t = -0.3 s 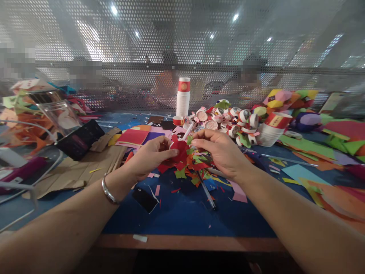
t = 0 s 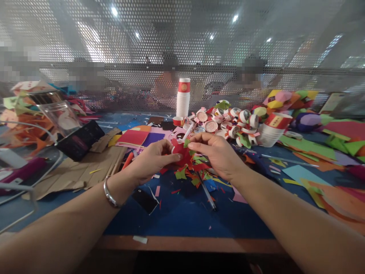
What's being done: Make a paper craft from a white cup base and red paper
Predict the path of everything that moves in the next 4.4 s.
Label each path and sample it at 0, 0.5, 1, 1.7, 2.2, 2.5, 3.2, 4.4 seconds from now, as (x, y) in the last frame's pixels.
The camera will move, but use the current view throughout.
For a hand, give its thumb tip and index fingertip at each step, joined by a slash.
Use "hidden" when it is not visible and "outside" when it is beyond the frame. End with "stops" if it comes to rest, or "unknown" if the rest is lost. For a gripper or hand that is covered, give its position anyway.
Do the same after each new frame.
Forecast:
red paper cutout with white cup base: (181, 153) (183, 156) (184, 155) (178, 149) (173, 145) (176, 147) (179, 150) (180, 145)
blue hot glue gun: (259, 162) (259, 162) (259, 162) (259, 162) (259, 162) (259, 162) (259, 162) (274, 141)
small green paper piece: (187, 143) (186, 144) (186, 143) (182, 136) (178, 132) (177, 135) (172, 141) (170, 139)
left hand: (185, 155)/(176, 153) (193, 164)/(181, 157) (194, 166)/(186, 158) (182, 150)/(177, 147) (177, 146)/(173, 141) (183, 151)/(184, 145) (181, 143)/(175, 148) (180, 141)/(172, 146)
right hand: (188, 145)/(190, 145) (186, 147)/(190, 147) (187, 148)/(188, 145) (193, 136)/(195, 141) (187, 142)/(188, 140) (184, 145)/(186, 139) (192, 141)/(194, 138) (269, 143)/(276, 150)

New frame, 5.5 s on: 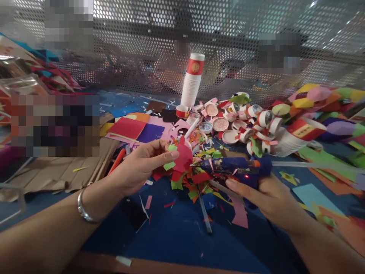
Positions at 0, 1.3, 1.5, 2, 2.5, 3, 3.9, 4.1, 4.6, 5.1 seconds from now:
red paper cutout with white cup base: (181, 158) (183, 159) (184, 160) (184, 158) (186, 164) (186, 166) (186, 167) (186, 168) (183, 159) (181, 154)
blue hot glue gun: (240, 168) (237, 173) (238, 173) (243, 171) (245, 167) (244, 167) (242, 168) (242, 168) (258, 154) (261, 160)
small green paper piece: (172, 148) (175, 152) (175, 152) (175, 151) (177, 156) (178, 157) (178, 159) (178, 159) (171, 149) (170, 145)
left hand: (182, 153)/(172, 156) (183, 156)/(174, 158) (185, 157)/(173, 158) (182, 157)/(171, 157) (187, 162)/(173, 162) (187, 162)/(174, 163) (187, 164)/(172, 164) (187, 165)/(172, 164) (182, 155)/(171, 157) (177, 150)/(168, 153)
right hand: (227, 180)/(225, 189) (226, 182)/(223, 194) (227, 183)/(218, 188) (228, 179)/(215, 172) (229, 177)/(218, 171) (228, 177)/(217, 177) (229, 176)/(218, 173) (228, 176)/(220, 176) (241, 156)/(252, 173) (249, 156)/(257, 174)

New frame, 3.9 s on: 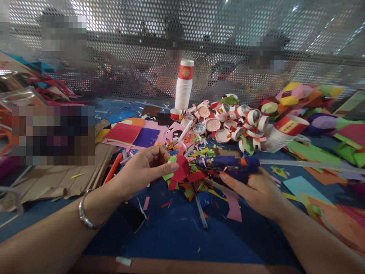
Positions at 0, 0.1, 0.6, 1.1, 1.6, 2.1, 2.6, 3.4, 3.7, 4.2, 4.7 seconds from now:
red paper cutout with white cup base: (180, 167) (180, 168) (176, 159) (175, 155) (171, 150) (169, 147) (166, 144) (183, 169) (183, 171) (184, 172) (179, 162)
blue hot glue gun: (231, 164) (231, 165) (246, 151) (251, 156) (248, 166) stops
small green paper piece: (172, 160) (172, 160) (165, 151) (163, 147) (159, 143) (157, 140) (155, 138) (171, 162) (171, 163) (173, 167) (168, 158)
small green paper piece: hidden hidden hidden hidden hidden hidden (180, 180) (193, 158) (191, 161) (192, 160) (184, 152)
left hand: (181, 165)/(167, 165) (180, 165)/(167, 165) (175, 156)/(166, 158) (170, 151)/(162, 155) (167, 145)/(160, 151) (163, 143)/(157, 148) (164, 141)/(155, 146) (180, 168)/(171, 164) (180, 170)/(172, 167) (181, 176)/(170, 170) (178, 166)/(167, 162)
right hand: (221, 173)/(212, 172) (220, 173)/(213, 174) (232, 154)/(244, 169) (240, 153)/(250, 170) (221, 177)/(226, 183) (175, 186)/(177, 182) (181, 182)/(185, 180) (191, 161)/(198, 162) (190, 162)/(197, 163) (189, 164)/(195, 162) (191, 162)/(197, 160)

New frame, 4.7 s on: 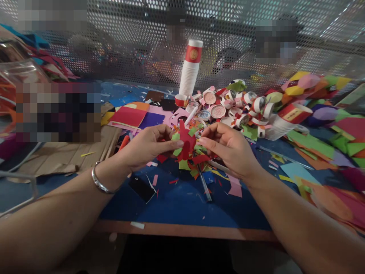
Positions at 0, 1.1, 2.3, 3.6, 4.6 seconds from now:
red paper cutout with white cup base: (186, 141) (181, 133) (188, 143) (189, 144) (182, 138)
small green paper piece: (176, 137) (171, 130) (178, 141) (178, 142) (172, 131)
small green paper piece: (192, 132) (187, 123) (196, 133) (197, 134) (189, 126)
small green paper piece: hidden (191, 161) (197, 148) (198, 150) (192, 144)
left hand: (186, 144)/(175, 142) (183, 135)/(170, 135) (188, 147)/(179, 143) (189, 149)/(181, 144) (183, 138)/(174, 137)
right hand: (198, 141)/(203, 140) (196, 169)/(197, 170) (195, 149)/(202, 143) (197, 149)/(202, 141) (211, 133)/(212, 137)

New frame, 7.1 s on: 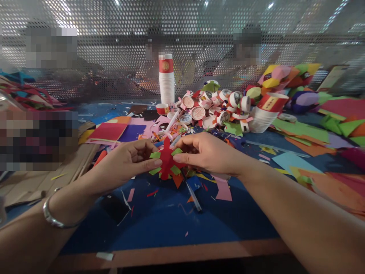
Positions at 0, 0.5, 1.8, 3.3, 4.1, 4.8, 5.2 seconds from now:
red paper cutout with white cup base: (166, 161) (161, 147) (165, 158) (157, 146) (153, 142) (151, 143) (148, 137)
left hand: (165, 162)/(157, 157) (155, 154)/(151, 151) (165, 159)/(160, 162) (156, 145)/(154, 144) (154, 143)/(145, 131) (147, 140)/(142, 128) (143, 135)/(139, 126)
right hand: (171, 160)/(174, 160) (171, 147)/(172, 146) (169, 155)/(170, 143) (171, 156)/(179, 160) (170, 153)/(179, 160) (188, 176)/(185, 183) (188, 182)/(182, 183)

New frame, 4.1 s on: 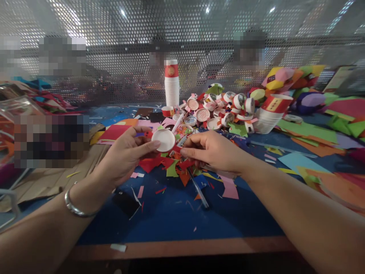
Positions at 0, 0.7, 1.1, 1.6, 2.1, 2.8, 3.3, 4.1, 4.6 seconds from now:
red paper cutout with white cup base: (163, 140) (161, 141) (157, 137) (160, 139) (162, 143) (170, 159) (176, 198) (173, 195) (173, 195)
clear pen with black end: (200, 192) (200, 192) (200, 192) (216, 178) (274, 173) (286, 171) (244, 139) (216, 104) (269, 128)
left hand: (163, 141)/(154, 131) (157, 139)/(152, 128) (152, 134)/(148, 127) (155, 136)/(149, 127) (158, 139)/(153, 128) (168, 153)/(165, 142) (176, 190)/(177, 173) (168, 162)/(164, 163) (172, 184)/(175, 168)
right hand: (178, 152)/(187, 159) (195, 174)/(192, 180) (195, 180)/(189, 181) (202, 175)/(195, 177) (256, 168)/(256, 164) (268, 168)/(274, 166) (231, 138)/(231, 136) (208, 111)/(205, 110) (230, 117)/(214, 120)

